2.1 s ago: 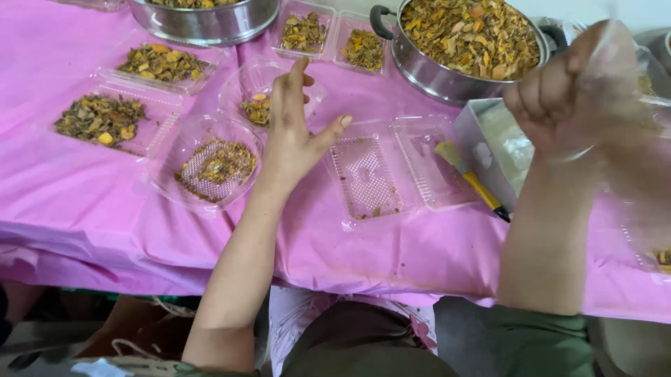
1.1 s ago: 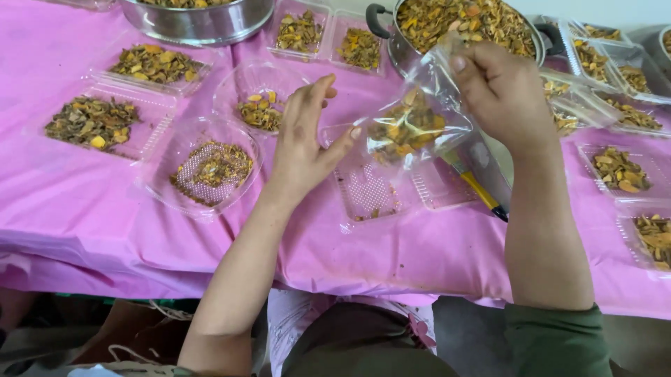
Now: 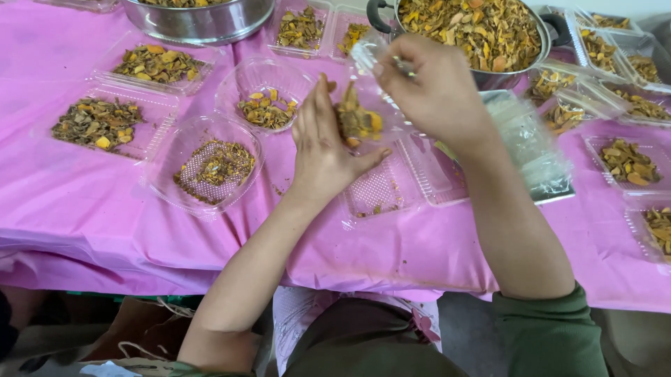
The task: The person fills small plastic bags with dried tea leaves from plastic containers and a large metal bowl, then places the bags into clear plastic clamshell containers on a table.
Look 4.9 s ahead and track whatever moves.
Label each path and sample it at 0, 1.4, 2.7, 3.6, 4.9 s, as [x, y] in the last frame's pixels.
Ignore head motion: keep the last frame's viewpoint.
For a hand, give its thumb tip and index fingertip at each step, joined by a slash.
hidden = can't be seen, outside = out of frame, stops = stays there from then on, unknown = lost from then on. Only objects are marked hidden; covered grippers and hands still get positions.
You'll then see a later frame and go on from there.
clear zip bag filled with dried leaves: [365, 107] [336, 169] [330, 166] [309, 155] [344, 123]
left hand: [390, 152]/[321, 80] [312, 162]/[382, 151] [339, 185]/[372, 146] [299, 155]/[359, 126] [358, 158]/[346, 94]
right hand: [378, 72]/[380, 78] [368, 128]/[376, 108] [392, 209]/[372, 213] [379, 210]/[366, 209] [378, 220]/[353, 215]

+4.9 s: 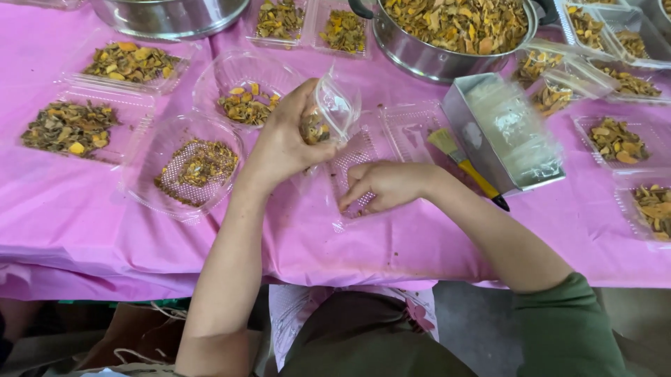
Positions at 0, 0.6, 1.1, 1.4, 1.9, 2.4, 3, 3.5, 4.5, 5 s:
clear zip bag filled with dried leaves: [327, 117] [327, 116] [325, 115] [328, 117] [349, 131] [350, 120] [334, 153] [336, 159] [346, 143] [340, 149]
left hand: [343, 153]/[328, 86] [347, 153]/[333, 84] [344, 153]/[333, 86] [347, 153]/[332, 85] [350, 169]/[339, 101] [362, 150]/[330, 82] [339, 121]/[335, 115] [339, 121]/[337, 130] [333, 115]/[336, 120] [328, 113]/[338, 123]
right hand: [368, 214]/[342, 210] [355, 192]/[350, 191] [381, 213]/[384, 192] [394, 211]/[396, 206] [397, 123]/[395, 121] [377, 109]/[373, 102] [360, 127]/[353, 119] [353, 133]/[350, 126] [360, 110]/[354, 117] [353, 127]/[345, 130]

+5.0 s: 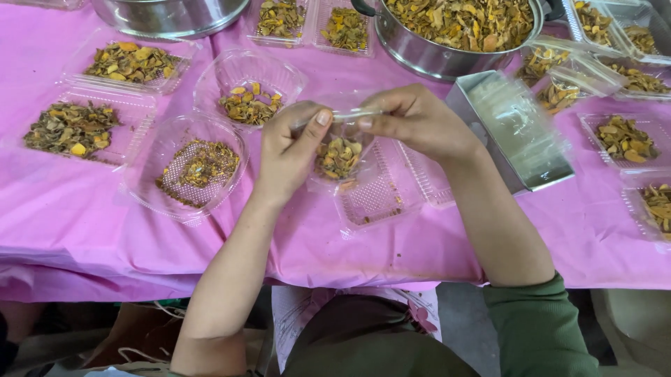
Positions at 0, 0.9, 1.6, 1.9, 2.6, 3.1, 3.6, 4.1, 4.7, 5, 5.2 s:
clear zip bag filled with dried leaves: [340, 147] [340, 101] [346, 173] [384, 175] [647, 117] [616, 113] [608, 111] stops
empty rectangular clear clamshell: [396, 173] [396, 173] [396, 173] [396, 173] [396, 173] [396, 173] [387, 155] [369, 145] [339, 113] [347, 114] [351, 109]
yellow-handled brush: [474, 169] [474, 169] [474, 169] [474, 169] [474, 169] [474, 169] [474, 169] [448, 170] [463, 151] [439, 154] [443, 160]
left hand: [327, 109]/[338, 119] [345, 141]/[338, 110] [327, 122]/[310, 152] [360, 154]/[331, 170] [361, 172]/[335, 168] [350, 164]/[332, 164] [314, 154]/[315, 134] [313, 137]/[309, 114] [284, 112]/[278, 76] [283, 110]/[275, 79] [282, 107]/[274, 77]
right hand: [353, 124]/[345, 127] [374, 93]/[378, 107] [346, 152]/[352, 161] [397, 157]/[400, 165] outside [637, 95]/[638, 127] [609, 120]/[596, 120] [440, 180]/[449, 161] [466, 169]/[469, 149] [437, 156]/[441, 139] [416, 140]/[417, 128]

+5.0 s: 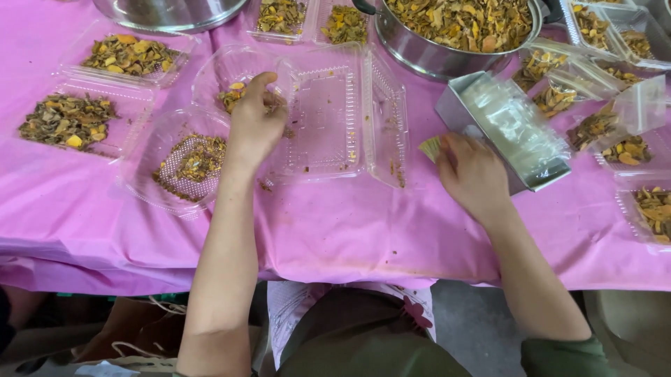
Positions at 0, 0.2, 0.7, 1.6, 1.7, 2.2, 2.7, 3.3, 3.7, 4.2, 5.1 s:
empty rectangular clear clamshell: [351, 115] [356, 110] [369, 119] [388, 135] [404, 120] [405, 96] [381, 92] [327, 55] [230, 50] [177, 48] [108, 78]
yellow-handled brush: [440, 155] [443, 161] [454, 183] stops
left hand: [284, 108]/[276, 76] [283, 105]/[275, 74] [292, 112]/[282, 79] [350, 142]/[332, 105] [346, 141]/[332, 104] [329, 132]/[318, 96] [317, 117]/[307, 85] [249, 75]/[233, 30] [178, 78]/[139, 27] [146, 89]/[108, 60] [132, 101]/[121, 79]
right hand: [438, 157]/[441, 140] [417, 141]/[418, 128] [448, 97]/[446, 82] [400, 77]/[395, 62] [427, 56]/[411, 41] [496, 43]/[492, 23] [543, 78]/[475, 83] [472, 93]/[428, 80] [276, 73]/[279, 75] [237, 99]/[234, 89] [231, 125]/[227, 104]

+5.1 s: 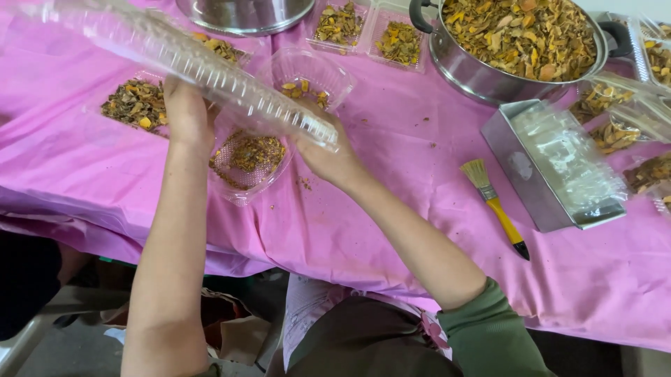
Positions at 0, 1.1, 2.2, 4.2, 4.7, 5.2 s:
empty rectangular clear clamshell: [210, 73] [448, 154] [407, 71] hidden hidden outside
rounded clear clamshell with dried leaves: [270, 128] [276, 122] [373, 200] [362, 177] [354, 179] [353, 177]
left hand: [200, 93]/[194, 72] [314, 143]/[313, 110] [374, 246]/[392, 236] [359, 218]/[367, 212] [348, 218]/[361, 208] [340, 209]/[363, 195]
right hand: [285, 125]/[285, 106] [489, 168]/[480, 167] [440, 87]/[444, 72] unknown

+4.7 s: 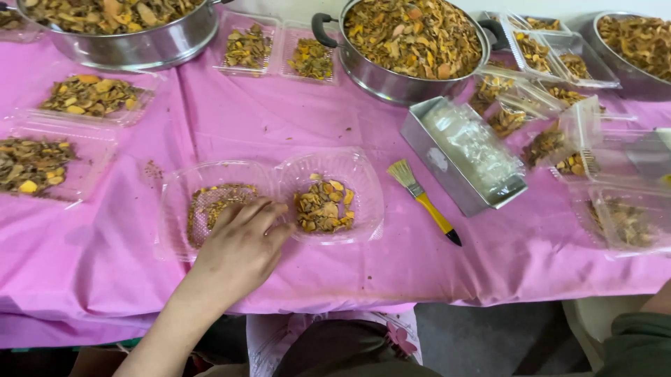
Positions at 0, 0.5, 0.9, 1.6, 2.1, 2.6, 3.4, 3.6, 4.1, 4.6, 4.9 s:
rounded clear clamshell with dried leaves: [273, 204] [276, 201] [288, 196] stops
empty clear zip bag: hidden hidden [476, 136] [373, 110] [380, 126] [486, 110] [498, 137] [564, 82] [408, 161] [392, 146] [388, 145]
left hand: [280, 243]/[292, 229] [273, 234]/[292, 215] [303, 230]/[299, 208] [417, 193]/[454, 117] [397, 172]/[344, 92] [397, 180]/[377, 103] [378, 166]/[379, 104] [378, 161]/[378, 102] [416, 204]/[393, 124] [390, 172]/[374, 105] [392, 166]/[377, 107]

